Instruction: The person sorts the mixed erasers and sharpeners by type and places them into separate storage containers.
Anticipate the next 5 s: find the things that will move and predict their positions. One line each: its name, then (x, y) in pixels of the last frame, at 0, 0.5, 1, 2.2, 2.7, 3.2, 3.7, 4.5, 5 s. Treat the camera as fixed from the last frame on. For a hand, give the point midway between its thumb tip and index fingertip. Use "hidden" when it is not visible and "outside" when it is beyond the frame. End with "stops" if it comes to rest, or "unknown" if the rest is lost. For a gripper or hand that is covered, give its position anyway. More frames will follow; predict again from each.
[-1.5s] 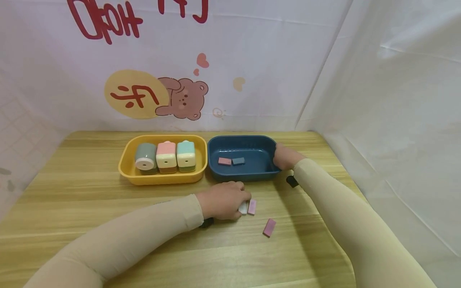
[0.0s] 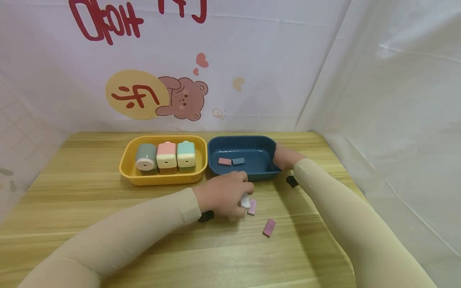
white eraser: (246, 201) (247, 196) (247, 194) (249, 164) (245, 155) (241, 153) (240, 151) hidden hidden
left hand: (248, 204) (248, 200) (248, 198) (251, 168) (247, 158) (242, 155) (238, 153) (232, 158) (233, 158)

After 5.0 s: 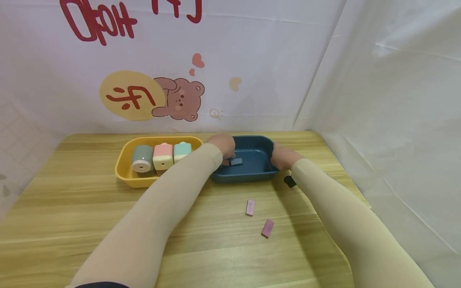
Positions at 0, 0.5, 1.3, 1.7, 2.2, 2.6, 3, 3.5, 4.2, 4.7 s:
left hand: (230, 158) (230, 158) (227, 158) (233, 153) (241, 151) (254, 155) (262, 177) (263, 203) (252, 214) (252, 214)

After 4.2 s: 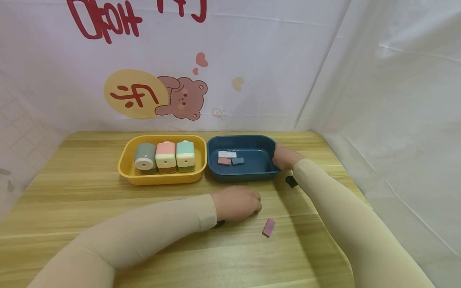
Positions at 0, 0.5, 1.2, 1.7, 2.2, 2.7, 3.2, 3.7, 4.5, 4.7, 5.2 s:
light pink eraser: hidden hidden hidden hidden hidden hidden (254, 207) (255, 199) (253, 175) (251, 167) (241, 160)
left hand: (253, 213) (254, 213) (254, 213) (253, 214) (254, 214) (254, 214) (257, 211) (259, 202) (258, 178) (254, 171) (242, 161)

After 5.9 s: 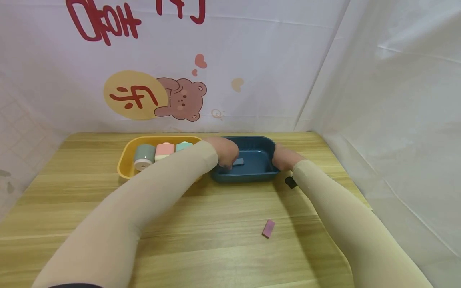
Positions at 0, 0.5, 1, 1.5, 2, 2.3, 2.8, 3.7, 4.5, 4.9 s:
left hand: (228, 168) (226, 169) (227, 168) (228, 168) (248, 150) (261, 159) (275, 210) (266, 237) stops

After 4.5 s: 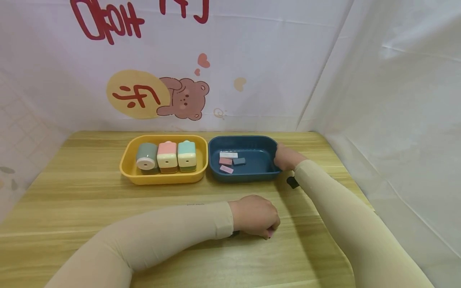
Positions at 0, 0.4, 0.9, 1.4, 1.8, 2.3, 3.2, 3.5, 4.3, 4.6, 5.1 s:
dark pink eraser: (270, 233) (270, 233) (270, 232) (270, 232) (270, 230) (271, 225) (271, 212) (272, 208) (270, 190) (270, 187) (267, 176)
left hand: (268, 236) (268, 236) (269, 236) (269, 234) (270, 231) (275, 227) (276, 213) (276, 207) (275, 190) (274, 187) (271, 177)

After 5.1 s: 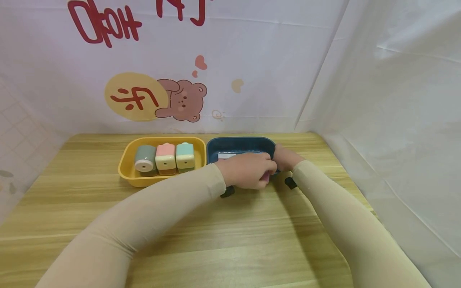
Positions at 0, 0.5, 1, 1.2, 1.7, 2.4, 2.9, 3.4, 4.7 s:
dark pink eraser: (265, 176) (260, 162) (256, 156) (255, 155) (253, 153) hidden hidden hidden (242, 169)
left hand: (269, 178) (263, 166) (258, 160) (257, 159) (255, 157) (246, 159) (243, 166) (241, 169) (248, 159)

